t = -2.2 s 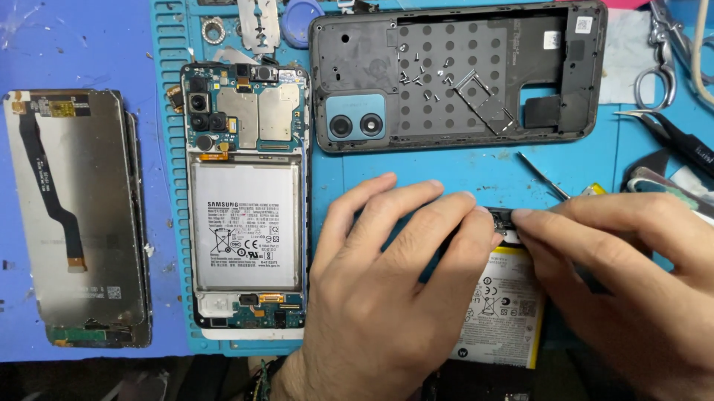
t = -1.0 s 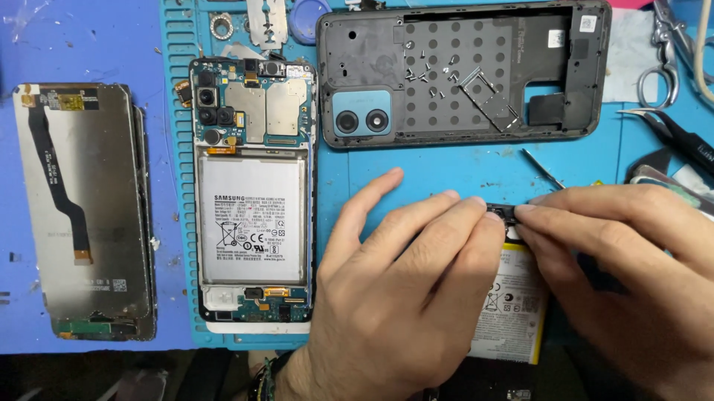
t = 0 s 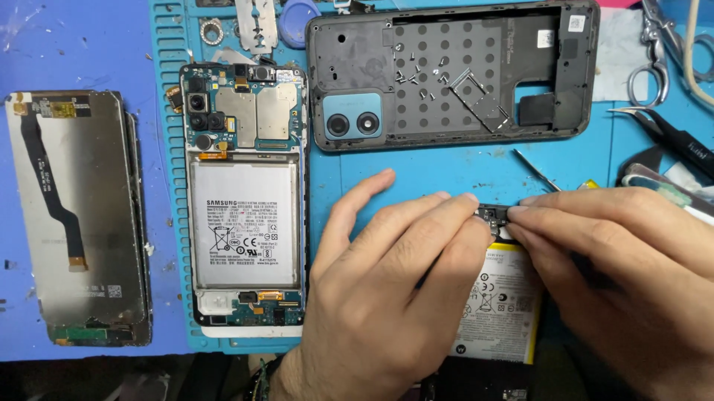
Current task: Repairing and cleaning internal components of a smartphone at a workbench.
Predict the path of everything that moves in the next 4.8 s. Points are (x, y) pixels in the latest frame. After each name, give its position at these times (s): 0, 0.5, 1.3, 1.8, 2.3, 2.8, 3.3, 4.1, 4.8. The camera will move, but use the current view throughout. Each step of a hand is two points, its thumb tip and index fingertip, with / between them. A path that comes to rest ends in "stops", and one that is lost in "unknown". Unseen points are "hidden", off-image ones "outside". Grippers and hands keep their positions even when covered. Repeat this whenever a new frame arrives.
small black charging circuit board: (491, 214) (498, 217) (493, 217) (502, 218) (511, 218) (509, 219) (510, 218) (513, 215) (494, 218)
left hand: (480, 245)/(484, 225) (483, 248)/(488, 225) (483, 242)/(487, 222) (490, 240)/(503, 207) (488, 249)/(504, 207) (488, 247)/(500, 216) (489, 254)/(505, 213) (496, 256)/(508, 212) (507, 267)/(509, 208)
right hand: (524, 235)/(522, 215) (584, 275)/(562, 242) (533, 284)/(518, 236) (531, 282)/(519, 236) (525, 282)/(514, 243) (527, 278)/(516, 248) (527, 283)/(515, 244) (532, 264)/(519, 237) (531, 263)/(517, 232)

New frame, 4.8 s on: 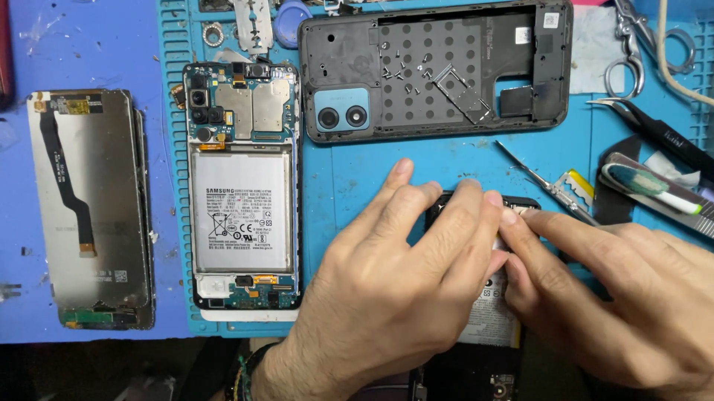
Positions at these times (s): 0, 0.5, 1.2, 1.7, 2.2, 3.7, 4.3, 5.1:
small black charging circuit board: (483, 207) (470, 209) (461, 201) (461, 196) (472, 198) (472, 199) stops
left hand: (494, 252)/(495, 194) (425, 251)/(431, 213) (439, 246)/(441, 206) (454, 249)/(456, 208) (451, 235)/(460, 205) (440, 266)/(453, 218) (448, 260)/(455, 225) (448, 259)/(457, 229)
right hand: (522, 252)/(507, 221) (531, 246)/(518, 218) (516, 250)/(478, 213) (530, 241)/(475, 207) (607, 185)/(480, 210) (571, 222)/(500, 194) (544, 252)/(497, 220) (530, 254)/(491, 221)

